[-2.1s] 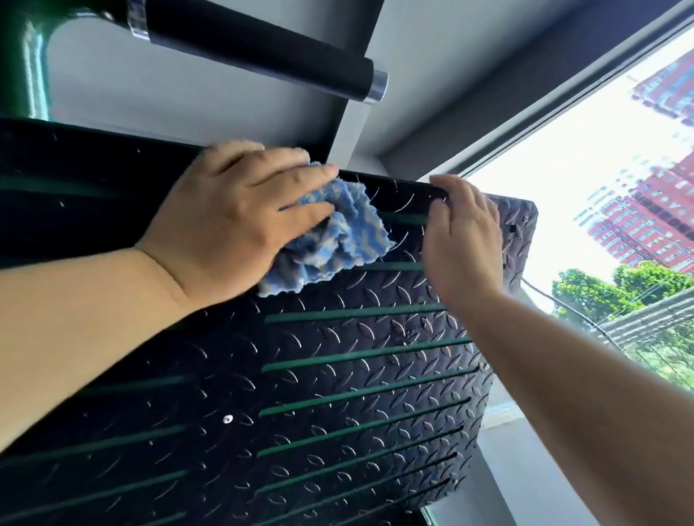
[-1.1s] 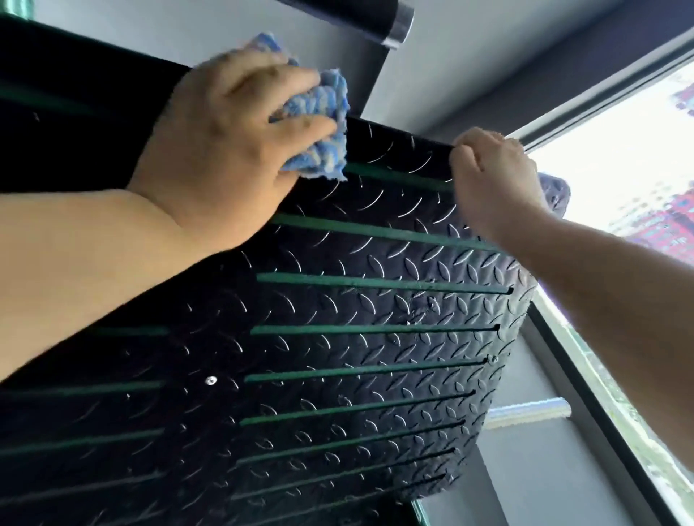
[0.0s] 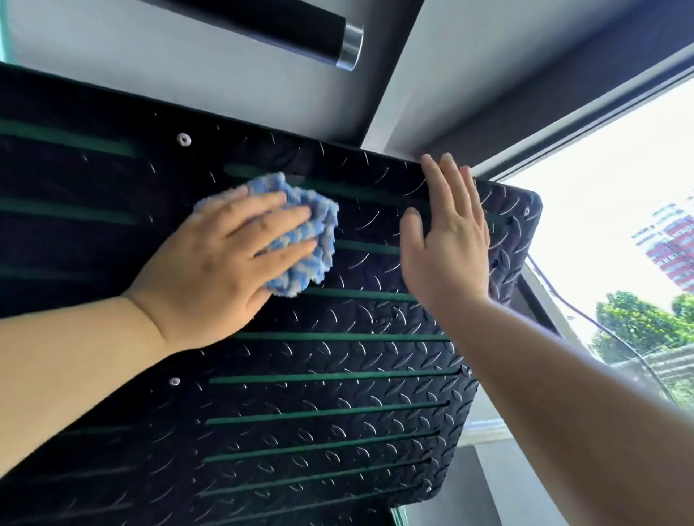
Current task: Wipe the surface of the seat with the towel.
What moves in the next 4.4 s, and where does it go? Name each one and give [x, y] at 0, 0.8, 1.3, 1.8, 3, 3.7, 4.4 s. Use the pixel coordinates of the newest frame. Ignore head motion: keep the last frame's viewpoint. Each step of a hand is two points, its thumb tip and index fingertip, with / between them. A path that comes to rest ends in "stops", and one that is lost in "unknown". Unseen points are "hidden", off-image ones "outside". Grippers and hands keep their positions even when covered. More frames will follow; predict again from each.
blue and white zigzag towel: [291, 230] [394, 252] [394, 267] [435, 225] [530, 195] [494, 303] [455, 270]
left hand: [273, 282]/[302, 262] [356, 238]/[388, 227] [365, 271]/[373, 225] [358, 261]/[384, 208] [360, 261]/[388, 210] [359, 264]/[388, 211] [312, 309]/[350, 265]
right hand: [414, 209]/[429, 155] [446, 282]/[451, 229] [396, 295]/[395, 239] [435, 241]/[440, 196] [517, 222]/[537, 176] [478, 313]/[502, 281] [451, 275]/[468, 235]

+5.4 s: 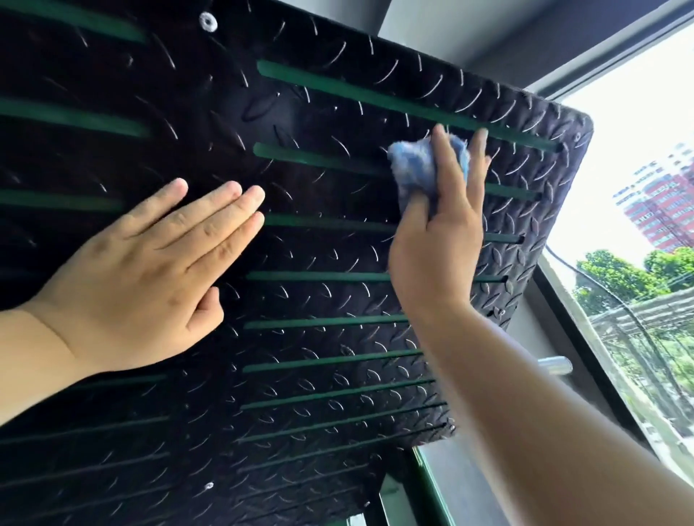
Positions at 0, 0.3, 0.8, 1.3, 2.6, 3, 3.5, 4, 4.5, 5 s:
blue and white zigzag towel: [425, 168] [304, 308] [246, 347] [266, 385] [360, 314] [370, 301] [360, 363] [390, 372] [393, 427] [418, 433]
left hand: [222, 271]/[257, 199] [183, 288]/[217, 210] [134, 313]/[174, 232] [146, 378]/[189, 299] [259, 360]/[293, 307] [264, 364]/[296, 308] [263, 366]/[296, 308] [278, 373]/[318, 322] [362, 366]/[392, 319] [370, 365]/[396, 318]
right hand: [407, 203]/[416, 137] [315, 330]/[284, 288] [266, 353]/[253, 326] [279, 395]/[270, 375] [371, 351]/[363, 333] [383, 344]/[379, 313] [368, 385]/[359, 367] [408, 392]/[394, 382] [421, 425]/[406, 412] [445, 414]/[436, 407]

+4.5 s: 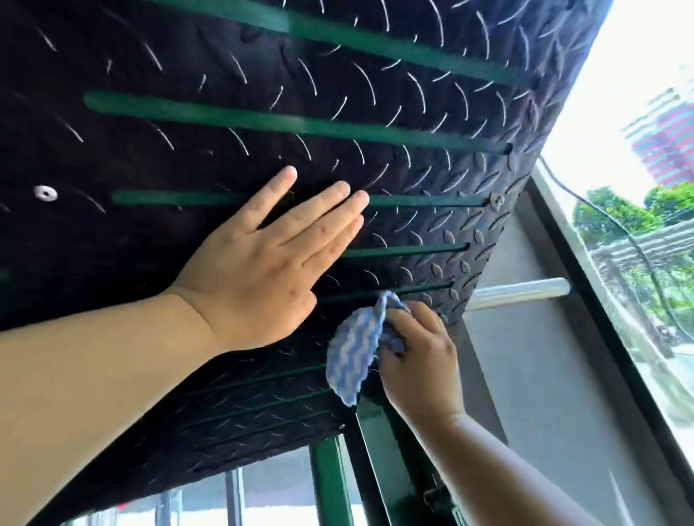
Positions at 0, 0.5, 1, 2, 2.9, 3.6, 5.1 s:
blue and white zigzag towel: [362, 343] [394, 349] [457, 309] [465, 319] [430, 338] [384, 328] [384, 297]
left hand: [315, 266]/[355, 204] [327, 264]/[360, 201] [330, 265]/[359, 201] [303, 339]/[339, 290] [260, 368]/[304, 315] [155, 387]/[216, 324] [351, 325]/[354, 317]
right hand: [396, 339]/[380, 326] [427, 328]/[416, 321] [478, 310]/[466, 288] [437, 335]/[427, 354] [413, 340]/[403, 323] [347, 356]/[351, 314] [443, 295]/[428, 303]

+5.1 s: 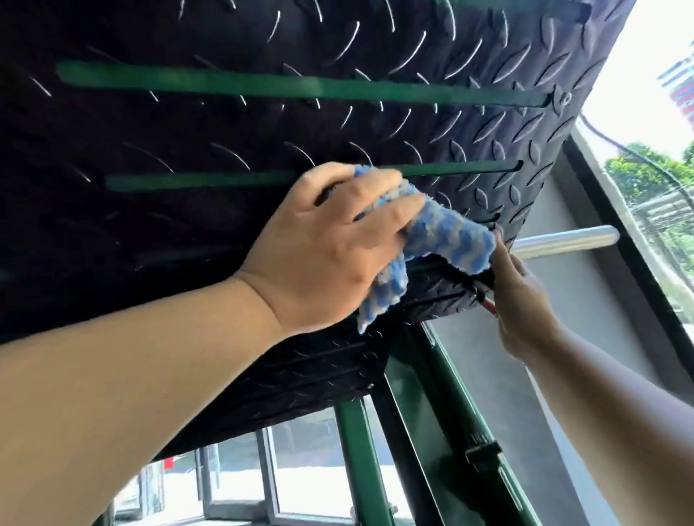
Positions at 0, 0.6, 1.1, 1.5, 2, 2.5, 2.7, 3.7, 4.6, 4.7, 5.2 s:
blue and white zigzag towel: [418, 233] [363, 322] [334, 304] [307, 331] [290, 369] [251, 374] [231, 179] [234, 398] [318, 396] [376, 389] [336, 407]
left hand: [379, 267]/[382, 260] [354, 301]/[341, 319] [327, 309]/[320, 329] [288, 326]/[284, 354] [269, 356]/[271, 371] [217, 371]/[211, 390] [173, 208]/[212, 218] [171, 437]/[200, 391] [198, 438]/[236, 386] [196, 441]/[235, 389] [174, 450]/[214, 398]
right hand: [486, 233]/[465, 248] [483, 236]/[464, 254] [447, 244]/[458, 249] [429, 299]/[419, 304] [398, 315]/[391, 310] [338, 320]/[357, 300] [329, 324]/[355, 299] [229, 389]/[242, 376] [333, 397]/[335, 386] [363, 384]/[371, 378] [324, 416]/[322, 407]

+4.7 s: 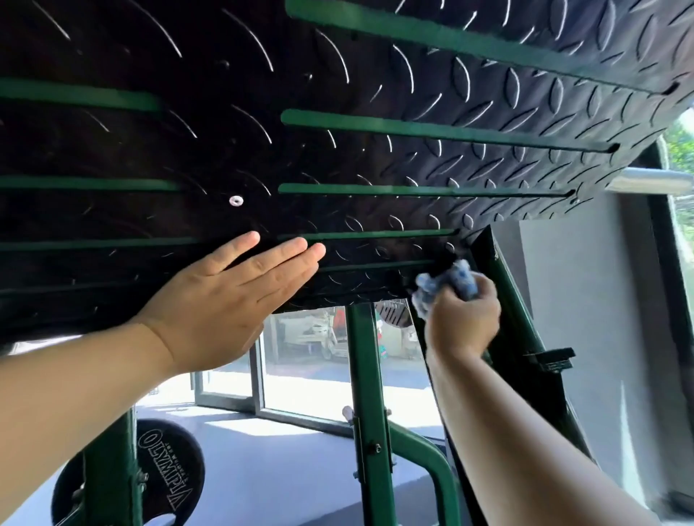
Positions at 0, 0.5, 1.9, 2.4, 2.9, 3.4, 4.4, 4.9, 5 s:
blue and white zigzag towel: [442, 285] [401, 295] [447, 272] [456, 267] [432, 296] [302, 332] outside outside hidden
left hand: [267, 299]/[312, 252] [245, 303]/[290, 257] [311, 322]/[355, 268] [342, 295]/[386, 250] [336, 314]/[371, 269] [221, 345]/[260, 294] outside unknown
right hand: [430, 278]/[438, 274] [385, 303]/[386, 293] [469, 272]/[473, 254] [463, 253]/[446, 262] [441, 290]/[424, 285] [308, 336]/[278, 324] outside outside outside

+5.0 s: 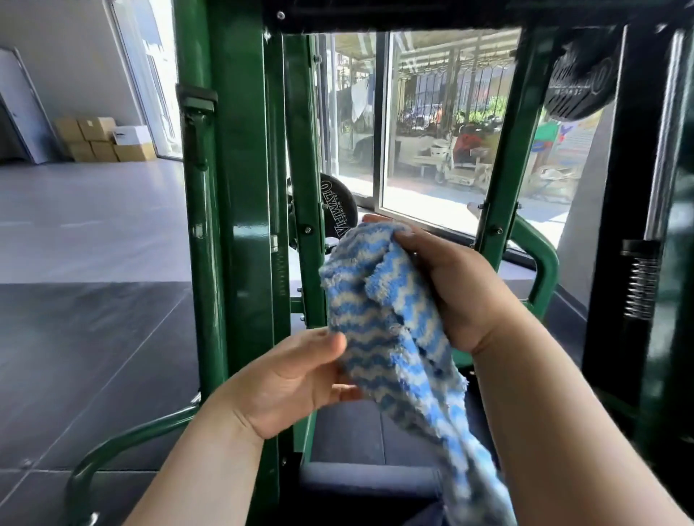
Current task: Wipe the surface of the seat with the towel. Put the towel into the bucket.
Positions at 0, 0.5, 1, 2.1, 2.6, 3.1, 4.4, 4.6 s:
blue and white zigzag towel: [396, 336] [284, 397] [25, 449] outside outside outside hidden hidden
left hand: [357, 336]/[387, 329] [255, 305]/[269, 303] outside outside outside outside unknown
right hand: [395, 235]/[363, 232] [319, 380]/[312, 277] [98, 355]/[116, 267] outside outside outside unknown

